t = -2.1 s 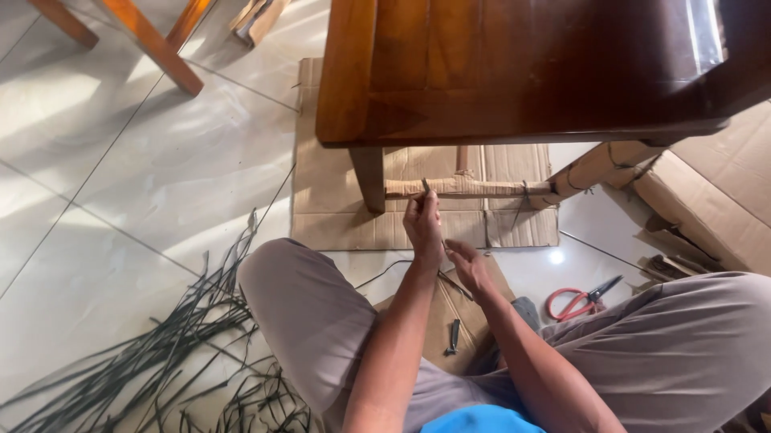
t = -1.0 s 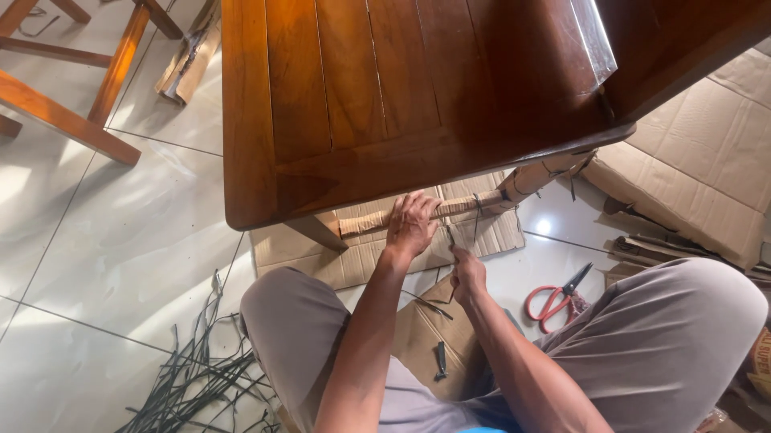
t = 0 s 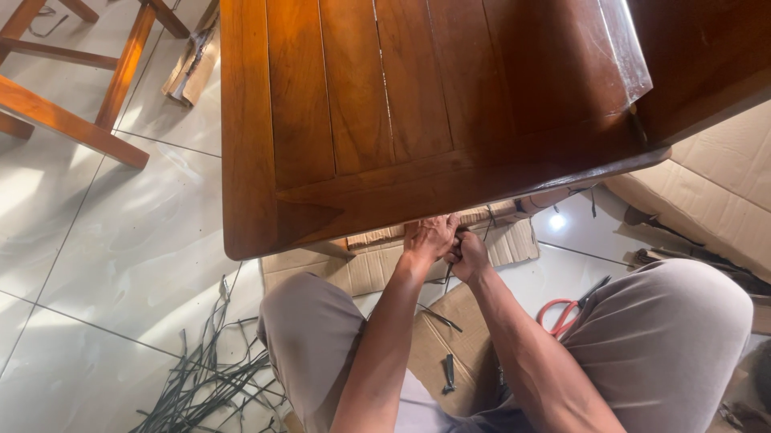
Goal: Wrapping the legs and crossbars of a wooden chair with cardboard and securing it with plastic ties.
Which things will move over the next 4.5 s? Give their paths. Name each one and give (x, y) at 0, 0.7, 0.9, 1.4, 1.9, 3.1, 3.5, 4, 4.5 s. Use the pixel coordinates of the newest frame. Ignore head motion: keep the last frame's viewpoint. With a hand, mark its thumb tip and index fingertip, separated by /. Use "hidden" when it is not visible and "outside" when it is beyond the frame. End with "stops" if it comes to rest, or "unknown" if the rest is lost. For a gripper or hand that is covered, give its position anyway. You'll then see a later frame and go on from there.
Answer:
left hand: (454, 217)/(447, 219) (458, 216)/(449, 221) (463, 212)/(453, 224) (462, 225)/(459, 225) (463, 226)/(461, 227) (456, 233)/(458, 230) (457, 227)/(462, 225) (453, 236)/(461, 227) (458, 226)/(455, 232)
right hand: (454, 229)/(460, 232) (455, 232)/(455, 231) (458, 235)/(456, 235) (462, 247)/(459, 247) (455, 249)/(455, 239) (463, 229)/(469, 227) (461, 236)/(458, 230) (466, 229)/(462, 229) (466, 227)/(464, 229)

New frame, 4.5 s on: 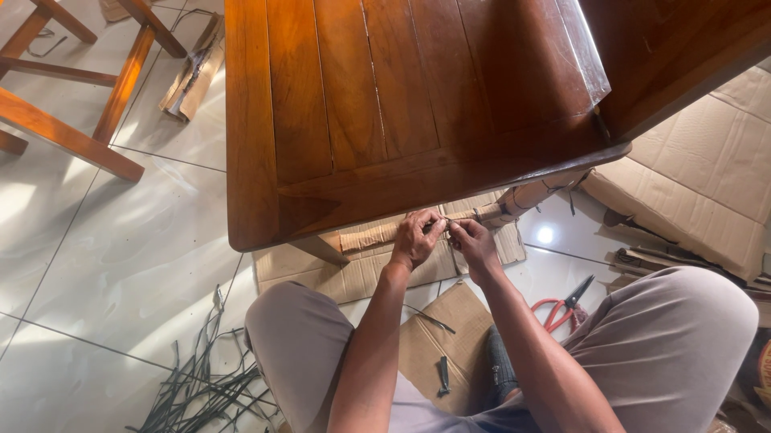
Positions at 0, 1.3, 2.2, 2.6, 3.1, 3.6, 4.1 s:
left hand: (442, 222)/(440, 228) (437, 214)/(435, 217) (428, 212)/(422, 214) (432, 213)/(427, 216) (435, 218)/(432, 219) (428, 224)/(435, 218) (431, 225)/(433, 223)
right hand: (450, 223)/(448, 225) (445, 229)/(445, 230) (437, 240)/(433, 241) (446, 234)/(444, 225) (433, 228)/(431, 225) (433, 223)/(434, 220) (440, 218)/(444, 215)

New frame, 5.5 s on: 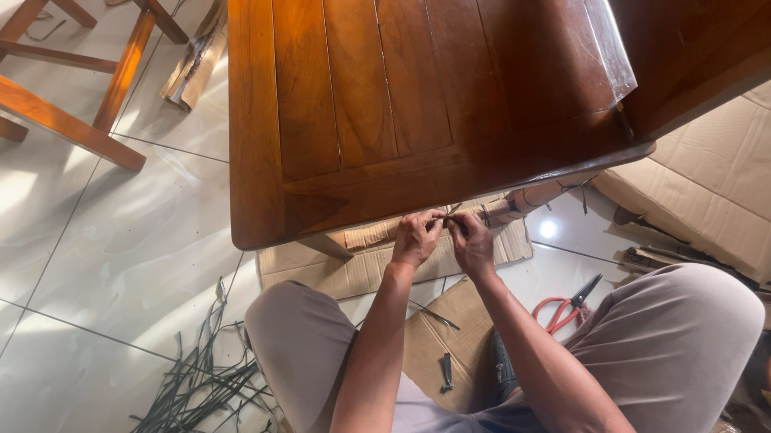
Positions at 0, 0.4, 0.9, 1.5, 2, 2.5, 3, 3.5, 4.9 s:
black plastic tie: (447, 218) (447, 218) (450, 222) (450, 225) (452, 227) (453, 230) (447, 234) stops
left hand: (441, 221)/(445, 218) (444, 222)/(445, 221) (444, 217)/(445, 217) (446, 211)/(444, 213) (446, 214)/(449, 214) (457, 229)/(450, 215) (429, 242)/(436, 214) (356, 273)/(359, 260) (270, 354)/(277, 340)
right hand: (447, 223)/(447, 220) (449, 221)/(448, 220) (453, 232)/(453, 231) (453, 243)/(453, 245) (453, 256)/(455, 256) (455, 270)/(456, 269) (441, 293)/(440, 287) (398, 325)/(396, 319) (320, 356)/(315, 351)

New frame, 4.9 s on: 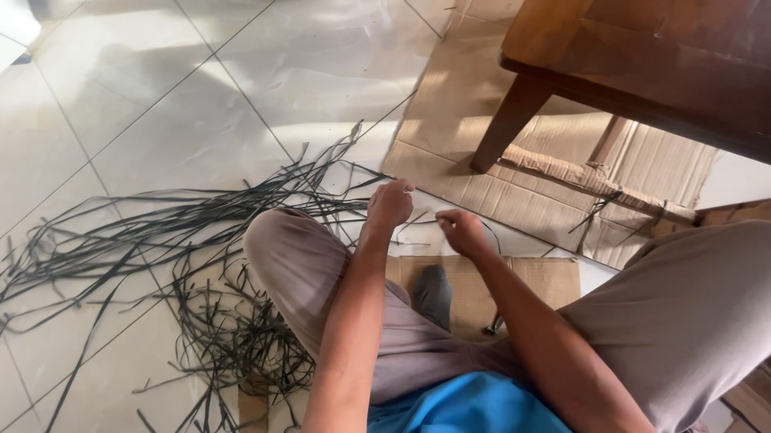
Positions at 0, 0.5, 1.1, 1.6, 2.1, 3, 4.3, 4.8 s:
black plastic tie: (424, 216) (504, 201) (564, 206) (577, 205) (569, 206) (561, 181) (571, 183) (573, 180)
left hand: (407, 195)/(413, 189) (485, 189)/(489, 191) (557, 196)/(558, 198) (571, 186)/(573, 187) (564, 181)/(577, 165) (562, 177)/(568, 160) (579, 167)/(580, 168) (586, 173)/(587, 173)
right hand: (440, 224)/(435, 219) (514, 207)/(518, 198) (564, 215)/(558, 211) (580, 213)/(577, 220) (570, 221)/(561, 235) (565, 182)/(566, 182) (577, 192)/(575, 187) (568, 192)/(570, 188)

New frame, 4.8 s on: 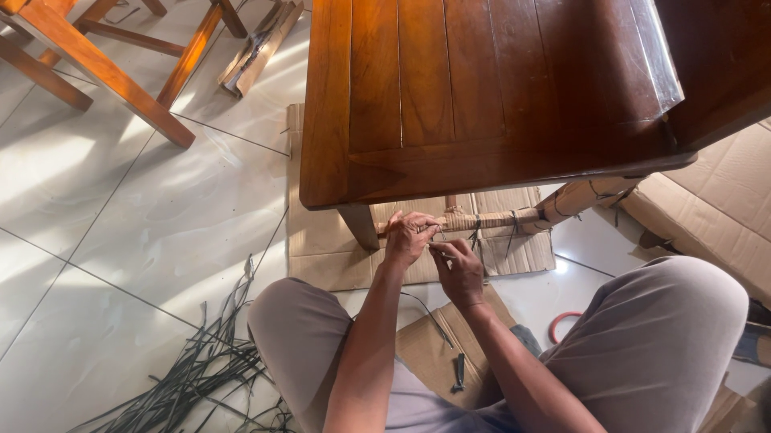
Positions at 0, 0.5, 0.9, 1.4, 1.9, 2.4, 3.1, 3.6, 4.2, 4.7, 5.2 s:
black plastic tie: (431, 238) (434, 228) (437, 223) (436, 223) (435, 220) (431, 227) (433, 229) (431, 225) (432, 223) (426, 221) (430, 217)
left hand: (439, 227)/(440, 227) (440, 227)/(440, 226) (436, 227)/(438, 224) (435, 224)/(441, 216) (434, 223)/(434, 218) (423, 211)/(420, 214) (424, 206)/(424, 212) (422, 207)/(422, 212) (425, 209)/(423, 212) (430, 212)/(429, 214) (427, 219)/(429, 218)
right hand: (432, 250)/(431, 247) (440, 230)/(438, 226) (441, 226)/(449, 225) (441, 228)/(438, 227) (443, 227)/(443, 225) (441, 247)/(436, 240) (441, 250)/(436, 243) (435, 234)/(437, 233) (442, 232)/(441, 228) (428, 225)/(429, 221) (433, 223)/(432, 220)

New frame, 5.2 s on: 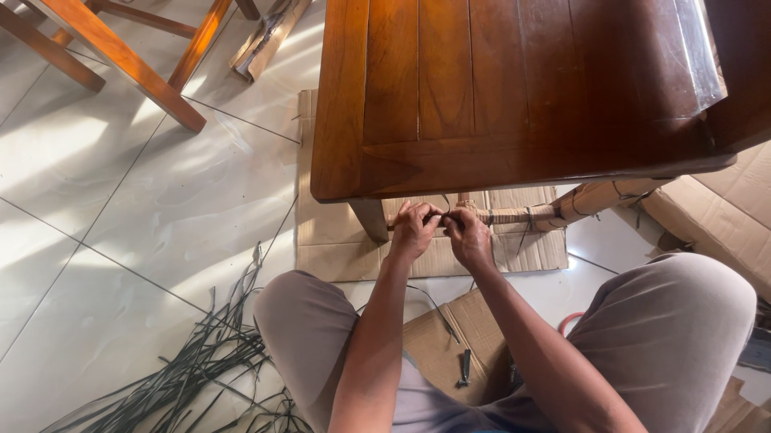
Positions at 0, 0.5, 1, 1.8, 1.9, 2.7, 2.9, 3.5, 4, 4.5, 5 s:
right hand: (445, 221)/(445, 218) (446, 219)/(447, 215) (446, 222)/(446, 219) (446, 223)/(444, 218) (444, 224)/(442, 220) (446, 224)/(444, 221) (446, 226)/(444, 221) (452, 240)/(453, 238) (450, 245)/(452, 244) (451, 248)/(451, 247) (455, 257)/(454, 257)

